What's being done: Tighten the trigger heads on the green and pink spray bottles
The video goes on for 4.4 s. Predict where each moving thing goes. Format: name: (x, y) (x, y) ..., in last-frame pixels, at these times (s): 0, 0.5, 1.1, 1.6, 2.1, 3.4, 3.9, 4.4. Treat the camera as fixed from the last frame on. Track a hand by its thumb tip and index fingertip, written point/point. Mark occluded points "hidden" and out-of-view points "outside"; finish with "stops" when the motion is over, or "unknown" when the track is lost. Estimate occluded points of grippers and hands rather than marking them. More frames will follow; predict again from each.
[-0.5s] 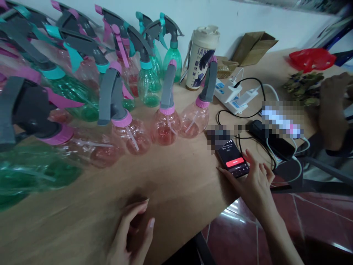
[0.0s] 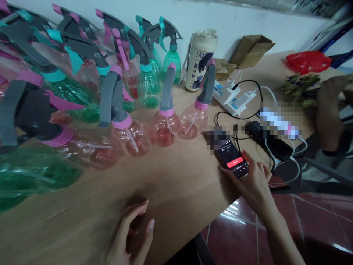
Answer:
right hand: (226, 168)/(242, 150) (226, 166)/(241, 148) (225, 170)/(234, 151) (140, 242)/(141, 211) outside unknown

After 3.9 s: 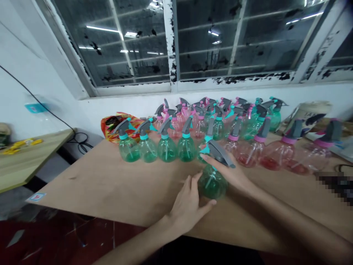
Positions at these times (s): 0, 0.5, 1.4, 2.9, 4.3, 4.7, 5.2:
green spray bottle with grey trigger head: (213, 175) (211, 170) (213, 169) (211, 167) stops
left hand: (212, 202)/(203, 175) (195, 180)/(198, 175) (197, 177)/(201, 173) stops
right hand: (203, 157)/(201, 148) (200, 154)/(201, 155) (202, 155)/(198, 150) (201, 156)/(197, 150) (201, 156)/(196, 149) (201, 155)/(201, 157) (201, 156)/(207, 160)

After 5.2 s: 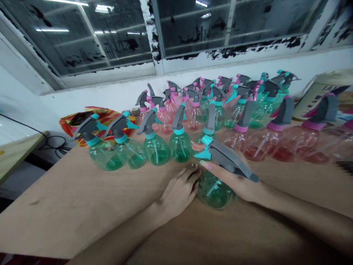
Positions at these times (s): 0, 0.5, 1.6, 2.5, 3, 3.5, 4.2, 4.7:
green spray bottle with grey trigger head: (217, 183) (217, 183) (185, 194) (32, 208) (44, 186) (72, 168) (74, 161) (74, 161)
green spray bottle with grey trigger head: (102, 150) (102, 150) (102, 150) (102, 150) (100, 161) (103, 193) (155, 199) (201, 197)
left hand: (197, 183)/(203, 173) (197, 183)/(204, 172) (203, 217)/(183, 168) (49, 215)/(41, 194) (57, 193)/(43, 178) (80, 175)/(71, 162) (93, 202)/(95, 186) (206, 232)/(194, 182)
right hand: (202, 164)/(210, 167) (202, 165)/(196, 153) (162, 179)/(164, 157) (84, 162)/(96, 144) (87, 155)/(100, 145) (93, 194)/(104, 181) (155, 206)/(145, 190) (204, 205)/(189, 167)

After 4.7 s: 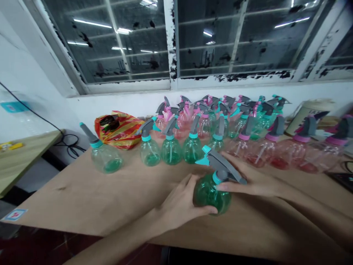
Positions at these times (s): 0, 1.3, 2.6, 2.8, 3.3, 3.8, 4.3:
green spray bottle with grey trigger head: (213, 187) (225, 169) stops
left hand: (218, 214)/(206, 176) (205, 198)/(204, 177) (206, 196)/(205, 177) (206, 196)/(206, 177) (206, 196)/(206, 177) (203, 194)/(204, 177) (203, 194)/(204, 176)
right hand: (218, 188)/(205, 161) (216, 157)/(209, 151) (215, 160)/(210, 152) (215, 161)/(209, 152) (216, 159)/(213, 159) (216, 160)/(211, 153) (217, 161)/(209, 150)

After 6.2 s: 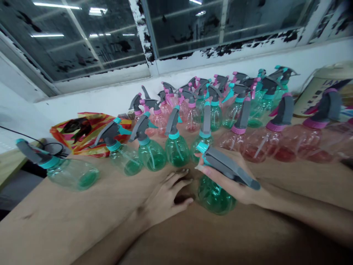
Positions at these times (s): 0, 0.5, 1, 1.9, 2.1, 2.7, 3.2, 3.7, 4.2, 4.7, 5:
green spray bottle with grey trigger head: (217, 187) (218, 188) (218, 188) (216, 191) (216, 191) (174, 201) (103, 221) (97, 189) (100, 174) (99, 170) (100, 168)
green spray bottle with grey trigger head: (122, 155) (122, 155) (122, 155) (122, 155) (122, 155) (122, 155) (122, 155) (122, 155) (122, 155) (128, 162) (127, 164)
left hand: (190, 201)/(192, 181) (190, 200)/(192, 181) (190, 201)/(192, 181) (190, 196)/(192, 183) (190, 198)/(192, 185) (176, 219)/(166, 182) (128, 230)/(105, 199) (103, 203)/(86, 184) (106, 183)/(90, 174) (101, 179)/(90, 167) (100, 176)/(91, 163)
right hand: (201, 169)/(201, 172) (201, 172)/(201, 172) (201, 173)/(192, 164) (200, 177)/(193, 164) (200, 176)/(195, 170) (149, 189)/(145, 173) (60, 222)/(70, 199) (108, 179)/(120, 159) (115, 159)/(126, 140) (117, 158)/(129, 141) (116, 165)/(131, 147)

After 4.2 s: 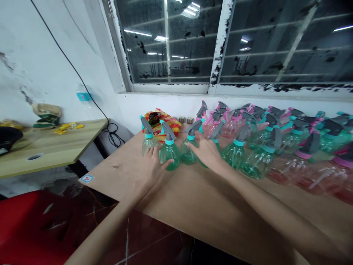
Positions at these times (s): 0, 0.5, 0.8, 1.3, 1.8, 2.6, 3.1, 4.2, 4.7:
green spray bottle with grey trigger head: (169, 150) (170, 147) (170, 146) (168, 142) stops
green spray bottle with grey trigger head: (189, 147) (190, 148) (191, 150) (201, 174) (241, 190) (281, 191) hidden (289, 183) (288, 183)
left hand: (172, 158)/(164, 147) (171, 154)/(165, 142) (169, 151)/(166, 141) (186, 172)/(181, 156) (252, 211)/(230, 182) (279, 221)/(263, 180) (262, 216)/(253, 181) (262, 213)/(252, 183) (263, 215)/(252, 184)
right hand: (188, 143)/(194, 131) (186, 142)/(193, 134) (187, 146)/(194, 138) (200, 173)/(196, 164) (260, 201)/(235, 174) (283, 169)/(275, 162) unknown

